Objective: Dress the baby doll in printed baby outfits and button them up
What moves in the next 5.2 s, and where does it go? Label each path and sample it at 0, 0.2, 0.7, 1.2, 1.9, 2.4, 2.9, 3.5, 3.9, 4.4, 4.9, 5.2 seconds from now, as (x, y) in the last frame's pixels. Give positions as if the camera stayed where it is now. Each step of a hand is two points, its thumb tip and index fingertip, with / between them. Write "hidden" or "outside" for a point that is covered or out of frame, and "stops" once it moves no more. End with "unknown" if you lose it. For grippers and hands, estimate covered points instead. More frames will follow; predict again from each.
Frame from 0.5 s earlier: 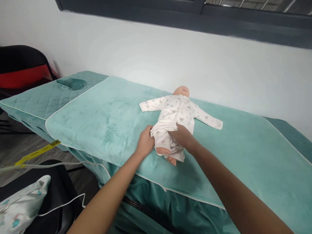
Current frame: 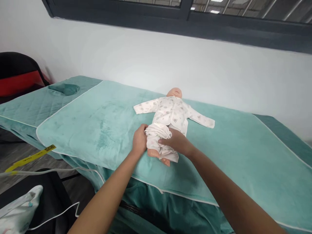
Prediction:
printed baby pants: (160, 142) (159, 143) (162, 147) (162, 147) (161, 148) (161, 149) (162, 148) (163, 145) (164, 141) (163, 141) (164, 139) (165, 139)
left hand: (149, 133)/(150, 130) (144, 134)/(146, 127) (165, 125)/(167, 122) (138, 119)/(137, 117) (150, 138)/(151, 138) (152, 138)/(151, 139) (150, 136)/(150, 139) (151, 138)/(151, 138) (155, 123)/(153, 125) (157, 119)/(156, 120) (155, 118)/(156, 117) (156, 119)/(156, 119)
right hand: (159, 141)/(160, 134) (165, 136)/(167, 137) (171, 122)/(172, 124) (206, 130)/(210, 134) (177, 147)/(180, 147) (177, 150)/(179, 152) (179, 147)/(178, 146) (180, 132)/(181, 132) (180, 128)/(176, 118) (179, 126)/(179, 124) (182, 117)/(181, 116) (183, 115)/(184, 114)

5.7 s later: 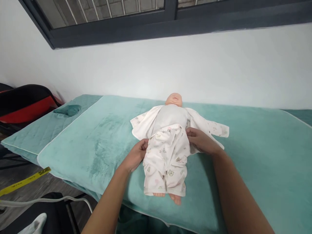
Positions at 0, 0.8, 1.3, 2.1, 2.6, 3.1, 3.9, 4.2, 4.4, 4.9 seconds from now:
printed baby pants: (167, 159) (165, 161) (171, 161) (172, 160) (177, 164) (175, 163) (176, 160) (177, 156) (176, 154) (175, 153)
baby doll: (170, 135) (168, 137) (172, 137) (173, 136) (176, 137) stops
left hand: (155, 151)/(156, 143) (156, 154)/(159, 144) (163, 151)/(163, 139) (160, 139)/(153, 142) (160, 126)/(156, 129) (164, 137)/(162, 137) (161, 117)/(159, 119) (163, 118)/(163, 120) (163, 119)/(163, 119) (162, 117)/(161, 121)

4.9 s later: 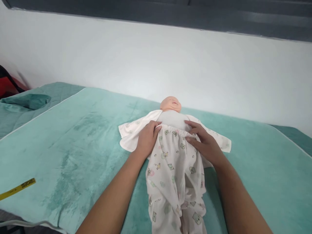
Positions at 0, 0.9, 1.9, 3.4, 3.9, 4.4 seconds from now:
printed baby pants: (176, 178) (176, 171) (177, 168) (168, 169) (169, 168) (164, 169)
baby doll: (174, 149) (174, 149) (175, 147) (170, 146) (170, 144) (166, 146)
left hand: (161, 126)/(159, 131) (159, 120)/(156, 123) (155, 146)/(161, 144) (159, 136)/(159, 129) (157, 130)/(155, 129) (153, 133)/(151, 127)
right hand: (187, 138)/(190, 137) (183, 119)/(188, 121) (191, 142)/(185, 135) (183, 131)/(180, 131) unknown

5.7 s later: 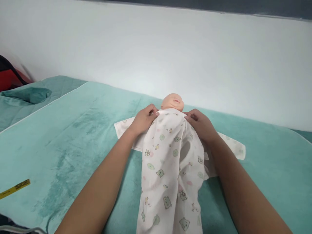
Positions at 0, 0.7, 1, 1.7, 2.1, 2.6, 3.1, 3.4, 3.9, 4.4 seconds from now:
printed baby pants: (171, 171) (171, 172) (171, 172) (171, 181) (170, 204) (169, 230) (172, 215) (173, 223) (175, 205) (178, 225)
left hand: (158, 114)/(155, 117) (157, 110)/(155, 114) (159, 110)/(158, 114) (145, 130)/(150, 127) outside/(151, 214) outside outside outside outside outside
right hand: (186, 118)/(188, 120) (187, 113)/(190, 117) (185, 114)/(185, 118) (199, 165)/(194, 152) outside outside outside outside outside outside

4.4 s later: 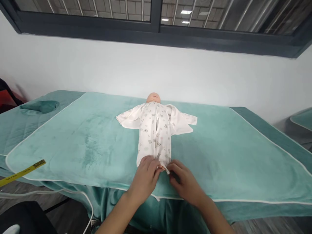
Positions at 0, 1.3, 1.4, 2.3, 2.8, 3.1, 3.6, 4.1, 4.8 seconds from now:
printed baby pants: (155, 133) (152, 139) stops
printed baby shirt: (156, 118) (157, 118) (157, 118) (156, 120) (157, 122) (157, 122) (150, 119) stops
left hand: (160, 168)/(161, 168) (145, 130)/(147, 127) (145, 130)/(147, 126) (139, 131)/(140, 133) (126, 126)/(122, 123) (126, 124)/(122, 122) (125, 125)/(123, 123) (122, 123)/(122, 125) (127, 123)/(128, 124)
right hand: (172, 176)/(168, 177) (163, 133)/(158, 130) (162, 136)/(157, 134) (165, 138)/(160, 136) (190, 136)/(190, 130) (181, 125)/(184, 126) (158, 126)/(154, 124) (145, 107)/(147, 107) (144, 106)/(148, 105)

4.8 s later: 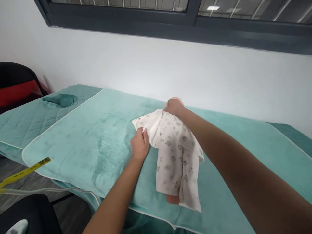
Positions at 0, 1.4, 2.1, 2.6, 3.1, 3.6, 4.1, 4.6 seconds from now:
printed baby pants: (177, 164) (177, 164) (177, 164) (177, 164) (194, 182) (198, 186) (196, 183) (195, 188)
printed baby shirt: (169, 130) (176, 129) (176, 130) (181, 132) stops
left hand: (145, 131)/(144, 131) (163, 140)/(166, 137) (173, 151)/(178, 150) (158, 202)/(164, 185) (170, 204)/(174, 195) (172, 208)/(177, 203) (170, 206)/(175, 200) (163, 209)/(170, 204)

